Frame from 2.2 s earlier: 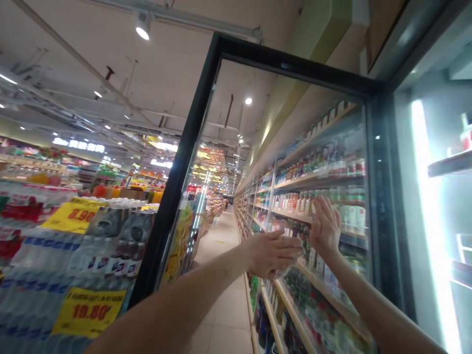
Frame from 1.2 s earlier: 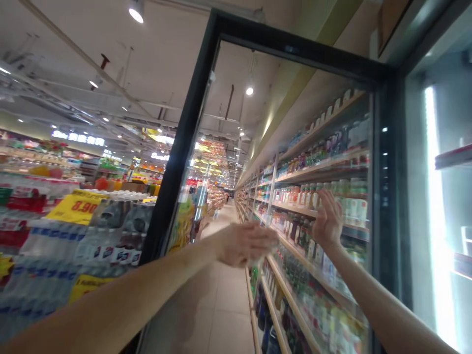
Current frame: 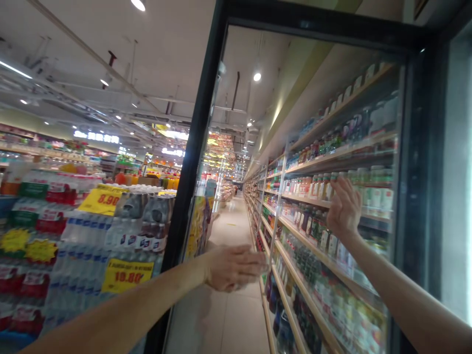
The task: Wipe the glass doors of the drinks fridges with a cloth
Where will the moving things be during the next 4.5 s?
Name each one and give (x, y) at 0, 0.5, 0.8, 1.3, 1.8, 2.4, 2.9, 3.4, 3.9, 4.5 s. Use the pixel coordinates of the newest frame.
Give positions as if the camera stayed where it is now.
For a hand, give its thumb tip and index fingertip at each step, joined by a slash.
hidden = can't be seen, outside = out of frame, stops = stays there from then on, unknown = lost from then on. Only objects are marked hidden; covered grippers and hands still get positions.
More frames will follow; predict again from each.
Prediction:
small pale patterned cloth: (247, 268) (274, 243) (282, 214) (300, 242) (300, 223) (254, 167) (257, 162) (247, 161) (227, 171) (230, 197)
left hand: (245, 268)/(261, 258) (272, 249)/(290, 238) (285, 225)/(294, 206) (301, 248)/(315, 236) (294, 232)/(310, 220) (271, 180)/(273, 161) (272, 176)/(275, 158) (264, 173)/(265, 154) (247, 184)/(246, 164) (242, 210)/(242, 189)

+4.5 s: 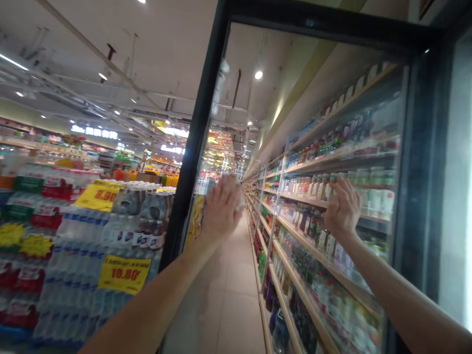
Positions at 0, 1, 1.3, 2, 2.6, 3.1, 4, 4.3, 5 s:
small pale patterned cloth: (229, 196) (263, 223) (239, 184) (280, 219) (257, 198) (236, 178) (259, 183) (272, 197) (252, 178)
left hand: (241, 209)/(241, 188) (267, 232)/(270, 211) (259, 198)/(254, 177) (283, 232)/(291, 211) (272, 210)/(272, 188) (255, 190)/(250, 168) (269, 195)/(269, 174) (278, 205)/(281, 184) (265, 192)/(266, 170)

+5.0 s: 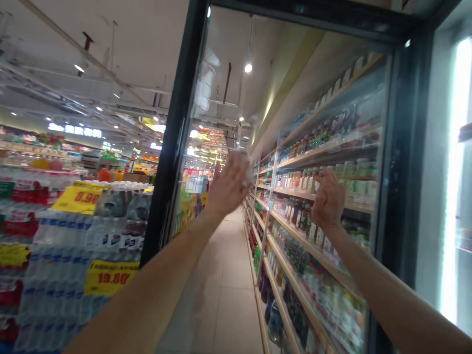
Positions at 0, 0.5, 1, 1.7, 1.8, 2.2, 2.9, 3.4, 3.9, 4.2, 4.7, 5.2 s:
small pale patterned cloth: (237, 171) (244, 163) (240, 162) (250, 172) (273, 190) (255, 178) (242, 189) (206, 194) (259, 190) (252, 191) (358, 179) (370, 195)
left hand: (251, 186)/(252, 163) (258, 177)/(259, 155) (254, 176)/(255, 155) (258, 183)/(257, 161) (276, 198)/(281, 178) (261, 189)/(262, 167) (251, 202)/(254, 180) (229, 210)/(225, 187) (266, 206)/(267, 179) (252, 209)/(248, 174) (240, 196)/(234, 174) (238, 196)/(233, 175)
right hand: (320, 189)/(313, 178) (321, 189)/(314, 178) (321, 190)/(314, 179) (320, 189)/(313, 178) (320, 190)/(313, 179) (321, 189)/(315, 178) (319, 190)/(314, 179) (320, 190)/(314, 179) (312, 194)/(309, 178) (258, 191)/(262, 169) (336, 170)/(347, 159) (349, 186)/(361, 174)

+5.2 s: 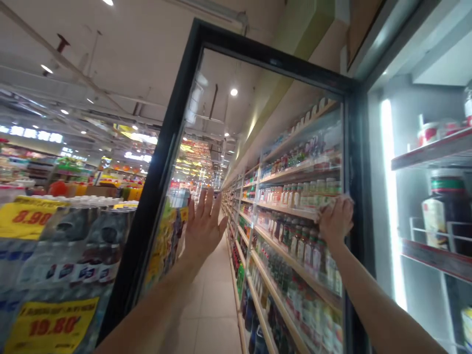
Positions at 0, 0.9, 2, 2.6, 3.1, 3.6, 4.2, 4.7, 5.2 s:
small pale patterned cloth: (337, 211) (298, 227) (314, 248) (267, 269) (295, 283) (294, 282) (255, 282) (266, 272) (287, 266)
left hand: (224, 216)/(219, 195) (222, 235)/(220, 214) (218, 252)/(220, 230) (217, 252)/(218, 231) (218, 251)/(218, 231) (215, 273)/(215, 250) (213, 272)/(215, 251) stops
right hand: (321, 204)/(329, 193) (288, 230)/(289, 214) (294, 251)/(302, 233) (266, 277)/(264, 256) (286, 289)/(291, 269) (280, 288)/(286, 267) (256, 288)/(254, 266) (267, 275)/(263, 256) (281, 269)/(279, 250)

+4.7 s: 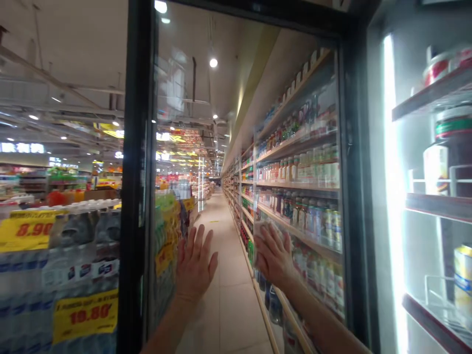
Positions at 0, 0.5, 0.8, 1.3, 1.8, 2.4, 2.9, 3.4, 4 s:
small pale patterned cloth: (267, 244) (287, 235) (291, 229) (267, 222) (276, 211) (297, 200) (324, 178) (297, 161) (289, 158)
left hand: (213, 250)/(212, 232) (212, 251)/(212, 232) (214, 251)/(213, 232) (212, 250)/(212, 232) (212, 251)/(212, 232) (212, 249)/(212, 230) (227, 190)/(220, 168) stops
right hand: (268, 246)/(262, 230) (281, 239)/(278, 222) (288, 233)/(287, 216) (268, 229)/(263, 212) (278, 216)/(272, 201) (289, 205)/(287, 190) (311, 179)/(313, 164) (284, 169)/(282, 153) (277, 167)/(279, 148)

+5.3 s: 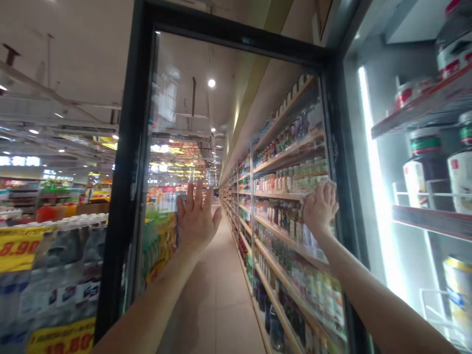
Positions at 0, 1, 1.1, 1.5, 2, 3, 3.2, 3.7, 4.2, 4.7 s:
small pale patterned cloth: (320, 200) (299, 223) (268, 238) (275, 224) (242, 215) (180, 220) (232, 171) (290, 163) (287, 162) (271, 155)
left hand: (218, 208)/(212, 187) (217, 221)/(213, 200) (217, 221)/(213, 200) (216, 222)/(212, 202) (206, 230)/(201, 207) (163, 228)/(156, 203) (159, 228)/(152, 203) (199, 179)/(192, 157) stops
right hand: (302, 198)/(308, 182) (286, 227)/(292, 208) (269, 240)/(267, 219) (269, 234)/(272, 213) (244, 220)/(239, 201) (184, 231)/(171, 212) (215, 191)/(213, 170) (275, 160)/(282, 145) (279, 165)/(282, 150) (265, 161)/(266, 145)

